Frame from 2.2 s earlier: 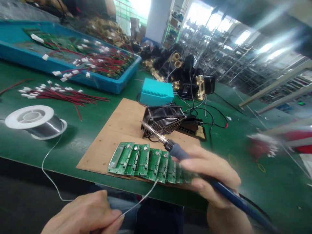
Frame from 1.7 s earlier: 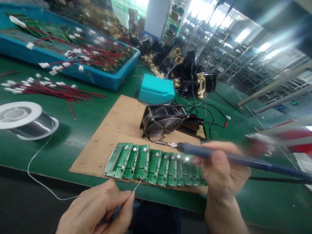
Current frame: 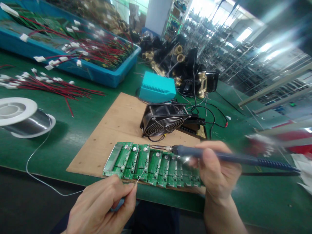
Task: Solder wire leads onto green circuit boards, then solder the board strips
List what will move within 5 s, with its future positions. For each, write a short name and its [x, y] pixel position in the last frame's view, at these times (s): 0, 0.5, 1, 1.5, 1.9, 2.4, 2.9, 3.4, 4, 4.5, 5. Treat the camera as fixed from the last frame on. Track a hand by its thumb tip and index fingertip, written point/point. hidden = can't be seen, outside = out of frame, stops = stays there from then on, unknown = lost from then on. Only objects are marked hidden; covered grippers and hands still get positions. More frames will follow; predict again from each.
blue soldering iron: [216, 156] [217, 157] [220, 157] [218, 158] [224, 161] stops
silver solder wire: [62, 195] [63, 193] [63, 195] [61, 196] [59, 203] [59, 205] [59, 204] [59, 205] [58, 205] [60, 202] [59, 202]
left hand: [132, 182]/[132, 195] [134, 180]/[133, 192] [134, 179]/[134, 192] [138, 178]/[135, 191] [135, 185]/[138, 194] [135, 188]/[138, 197] [138, 184]/[138, 195] [136, 186]/[137, 196] [138, 184]/[140, 191] [143, 178]/[141, 189] [141, 180]/[139, 190]
right hand: [204, 148]/[198, 147] [204, 148]/[198, 147] [207, 150]/[201, 147] [203, 150]/[197, 148] [212, 151]/[205, 150] [208, 151]/[202, 152] [207, 153]/[200, 153] [211, 153]/[204, 153] stops

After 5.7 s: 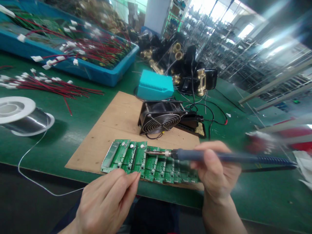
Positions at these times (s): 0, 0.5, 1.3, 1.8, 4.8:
blue soldering iron: [216, 157] [218, 157] [218, 158] [216, 157] [246, 164]
silver solder wire: [57, 195] [52, 199] [52, 197] [56, 193] [94, 185]
left hand: [137, 174]/[135, 186] [138, 173]/[138, 184] [138, 170]/[139, 179] [140, 166]/[139, 177] [142, 190]/[144, 201]
right hand: [204, 148]/[197, 149] [206, 148]/[198, 149] [206, 148]/[199, 150] [204, 147]/[197, 148] [232, 153]/[220, 152]

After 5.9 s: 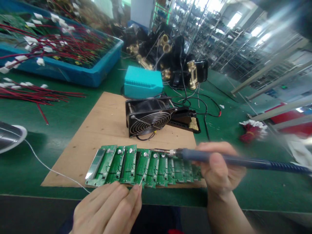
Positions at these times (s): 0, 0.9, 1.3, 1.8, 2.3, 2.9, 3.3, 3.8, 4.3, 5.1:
blue soldering iron: [223, 159] [226, 161] [226, 161] [227, 162] [225, 162] [227, 162] [226, 162] [234, 166] [228, 165] [229, 166]
silver solder wire: [80, 185] [80, 186] [79, 185] [79, 186] [80, 183] [80, 184] [81, 183] [77, 194] [78, 192] [79, 191]
left hand: [136, 186]/[136, 197] [136, 188]/[136, 197] [134, 185]/[135, 194] [135, 185]/[136, 195] [135, 180]/[136, 191] [136, 181]/[137, 190] [140, 177]/[139, 190] [132, 190]/[136, 191] [134, 187]/[139, 191] [137, 184]/[141, 189]
right hand: [211, 152]/[202, 149] [214, 155]/[204, 150] [214, 154]/[203, 150] [215, 155]/[204, 151] [211, 155]/[201, 151] [213, 155]/[202, 152] [211, 156]/[202, 152] [224, 156]/[213, 155] [215, 157]/[205, 156] [218, 158]/[208, 157]

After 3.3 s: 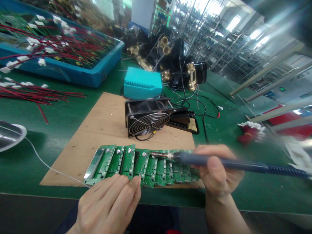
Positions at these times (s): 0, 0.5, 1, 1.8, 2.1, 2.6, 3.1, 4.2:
blue soldering iron: [222, 162] [229, 165] [224, 165] [225, 166] [224, 165] [227, 166] [224, 166] [227, 167]
silver solder wire: [79, 181] [76, 193] [76, 191] [77, 189] [78, 187] [79, 189] [80, 187] [79, 186]
left hand: [138, 177]/[137, 189] [130, 189]/[134, 191] [132, 186]/[137, 191] [135, 184]/[139, 188] [138, 181]/[140, 190] [136, 183]/[139, 188] [140, 178]/[141, 192] [141, 176]/[141, 192]
right hand: [208, 156]/[199, 152] [220, 156]/[210, 155] [212, 157]/[202, 156] [215, 158]/[205, 157] [211, 159]/[201, 157] [216, 158]/[205, 157] [211, 159]/[201, 158] [216, 160]/[205, 158]

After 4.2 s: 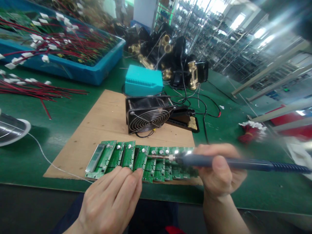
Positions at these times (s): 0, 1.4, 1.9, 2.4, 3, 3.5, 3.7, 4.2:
blue soldering iron: [225, 162] [203, 190] [230, 168] [223, 167] [223, 167] [227, 168] [226, 167] [224, 166]
silver solder wire: [81, 178] [70, 209] hidden hidden [77, 197] [79, 193] stops
left hand: [141, 170]/[140, 186] [114, 215]/[118, 220] unknown
right hand: [214, 155]/[203, 154] [179, 183]/[173, 181] [222, 159]/[205, 157] [211, 158]/[197, 160] [210, 158]/[197, 160] [214, 156]/[204, 156] [213, 155]/[203, 156] [211, 156]/[200, 156]

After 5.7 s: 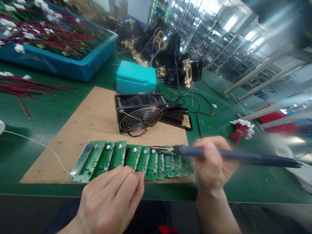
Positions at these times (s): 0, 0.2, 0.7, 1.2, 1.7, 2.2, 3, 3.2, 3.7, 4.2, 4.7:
left hand: [140, 172]/[135, 194] [140, 172]/[134, 194] [141, 169]/[135, 191] [139, 170]/[134, 193] [139, 170]/[135, 192] [140, 169]/[134, 192] [142, 169]/[139, 186] [142, 168]/[139, 185] [142, 170]/[138, 187] [143, 167]/[140, 184] [142, 167]/[140, 183]
right hand: [204, 140]/[197, 147] [209, 140]/[201, 147] [204, 140]/[198, 147] [209, 140]/[201, 146] [204, 139]/[198, 146] [213, 137]/[203, 143] [206, 138]/[201, 145] stops

